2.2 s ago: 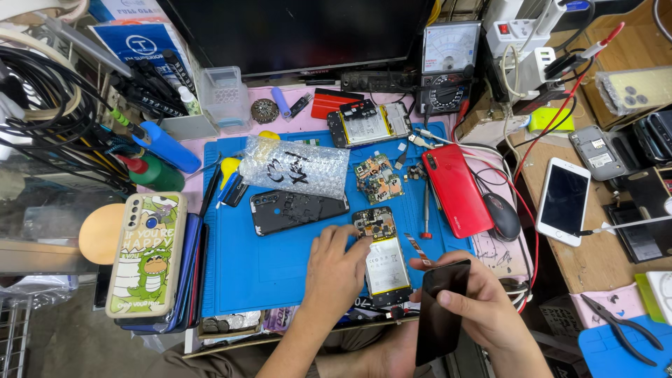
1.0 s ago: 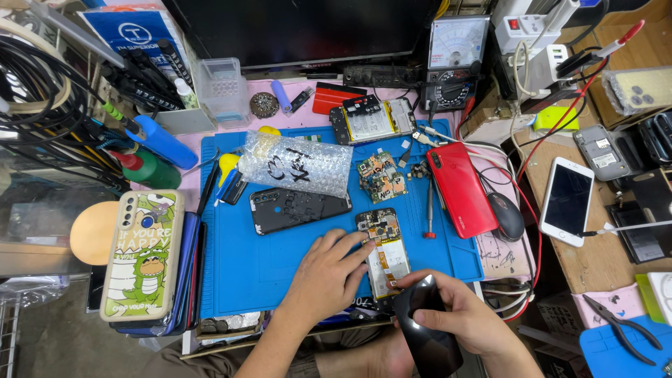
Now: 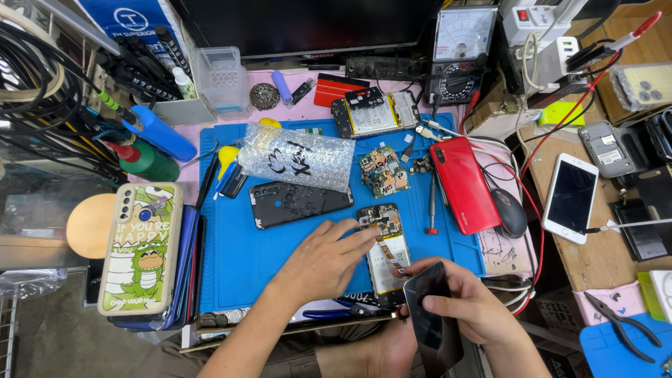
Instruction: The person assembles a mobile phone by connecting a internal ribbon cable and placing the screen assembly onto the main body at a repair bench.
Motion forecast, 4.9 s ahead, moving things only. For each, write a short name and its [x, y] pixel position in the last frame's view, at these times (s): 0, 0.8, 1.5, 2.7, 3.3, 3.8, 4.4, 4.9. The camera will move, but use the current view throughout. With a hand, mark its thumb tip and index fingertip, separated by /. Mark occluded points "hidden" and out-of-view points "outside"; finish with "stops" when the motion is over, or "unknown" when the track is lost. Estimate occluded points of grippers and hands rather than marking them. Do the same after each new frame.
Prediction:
black phone screen assembly with ribbon cable: [433, 318] [431, 319] [428, 321] [425, 325] [435, 311] [422, 287] [428, 280] [415, 288]
right hand: [426, 302]/[410, 272] [424, 295]/[405, 272] [421, 298]/[402, 274] [415, 306]/[397, 278] [433, 281]/[413, 252] [425, 255]/[412, 234] [441, 250]/[428, 235] [418, 258]/[404, 242]

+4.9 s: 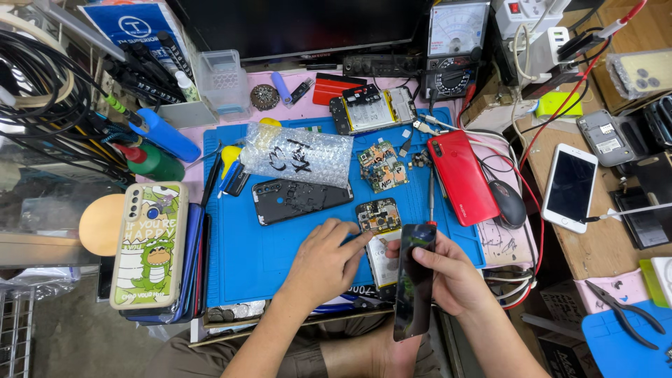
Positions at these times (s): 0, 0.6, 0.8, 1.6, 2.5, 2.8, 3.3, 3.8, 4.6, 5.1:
black phone screen assembly with ribbon cable: [415, 281] [410, 286] [411, 288] [407, 299] [403, 288] [402, 289] [402, 291] [397, 303] [396, 297] [418, 278]
left hand: [358, 255]/[370, 234] [350, 246]/[371, 229] [353, 247]/[371, 229] [344, 238]/[363, 230] [343, 239]/[365, 229] [343, 239]/[367, 228] [343, 237]/[363, 231] [340, 237]/[372, 229] [350, 253]/[377, 237] [347, 261]/[370, 234]
right hand: [417, 251]/[403, 237] [414, 254]/[400, 240] [413, 255]/[400, 240] [412, 265]/[398, 249] [414, 261]/[403, 243] [413, 261]/[403, 243] [412, 262]/[401, 245] [395, 286]/[388, 265] [397, 279]/[393, 264] [432, 256]/[422, 238]

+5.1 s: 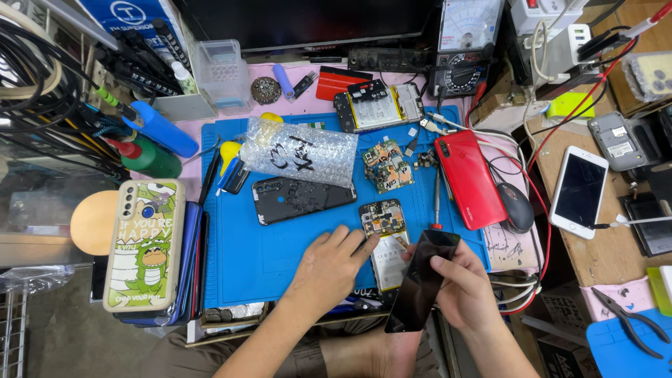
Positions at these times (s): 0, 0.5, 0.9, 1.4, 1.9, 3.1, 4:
black phone screen assembly with ribbon cable: [422, 281] [410, 285] [411, 294] [403, 304] [397, 302] stops
left hand: [350, 262]/[374, 235] [349, 253]/[372, 228] [355, 255]/[375, 231] [353, 254]/[375, 229] [350, 252]/[379, 230] [355, 247]/[375, 227] [379, 226]/[371, 222]
right hand: [437, 259]/[427, 240] [418, 259]/[408, 241] [420, 270]/[409, 254] [403, 286]/[393, 265] [400, 286]/[394, 273] [398, 279]/[393, 268] [397, 278]/[392, 265]

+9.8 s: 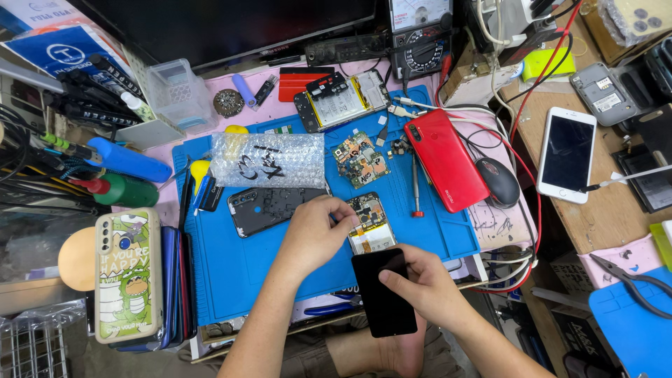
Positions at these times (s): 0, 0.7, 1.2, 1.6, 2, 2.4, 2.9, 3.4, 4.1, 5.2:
black phone screen assembly with ribbon cable: [384, 292] [384, 293] [384, 293] [384, 293] [384, 293] [385, 292] [388, 292] [391, 296] [401, 318] [403, 323]
left hand: [355, 220]/[351, 218] [356, 224]/[351, 218] [358, 226]/[352, 217] [357, 227]/[351, 217] [358, 226]/[350, 218] [357, 225]/[350, 219] [333, 245]/[357, 229] [330, 251]/[358, 224] [370, 228]/[373, 222] [371, 211]/[373, 209]
right hand: [383, 275]/[375, 259] [383, 274]/[374, 254] [383, 274]/[374, 255] [383, 275]/[373, 256] [384, 274]/[374, 258] [382, 273]/[375, 263] [384, 272]/[379, 264] [391, 275]/[381, 255] [395, 290]/[388, 249] [395, 294]/[385, 257]

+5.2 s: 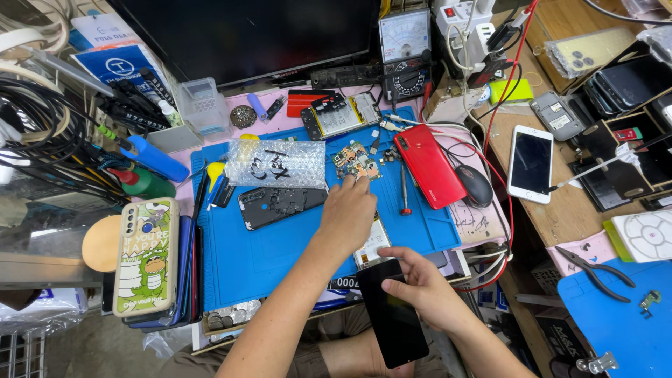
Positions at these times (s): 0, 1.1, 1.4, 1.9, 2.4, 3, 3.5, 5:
black phone screen assembly with ribbon cable: [393, 313] [387, 302] [353, 295] [353, 294] [358, 295] [359, 312] [371, 314] [355, 294]
open phone body with exposed board and battery: [373, 239] [373, 239] [368, 233] [371, 229] [369, 226] [366, 235] stops
left hand: [364, 213]/[365, 212] [378, 296]/[350, 240] [337, 283]/[324, 239] [335, 283]/[324, 242] [339, 283]/[328, 243] [342, 308]/[337, 266] [353, 309]/[349, 270] [334, 282]/[341, 258]
right hand: [385, 285]/[376, 253] [391, 268]/[386, 241] [397, 287]/[405, 274] [380, 294]/[393, 279] [388, 286]/[395, 277] [374, 234]/[369, 215] [372, 233]/[368, 212] [401, 292]/[391, 281]

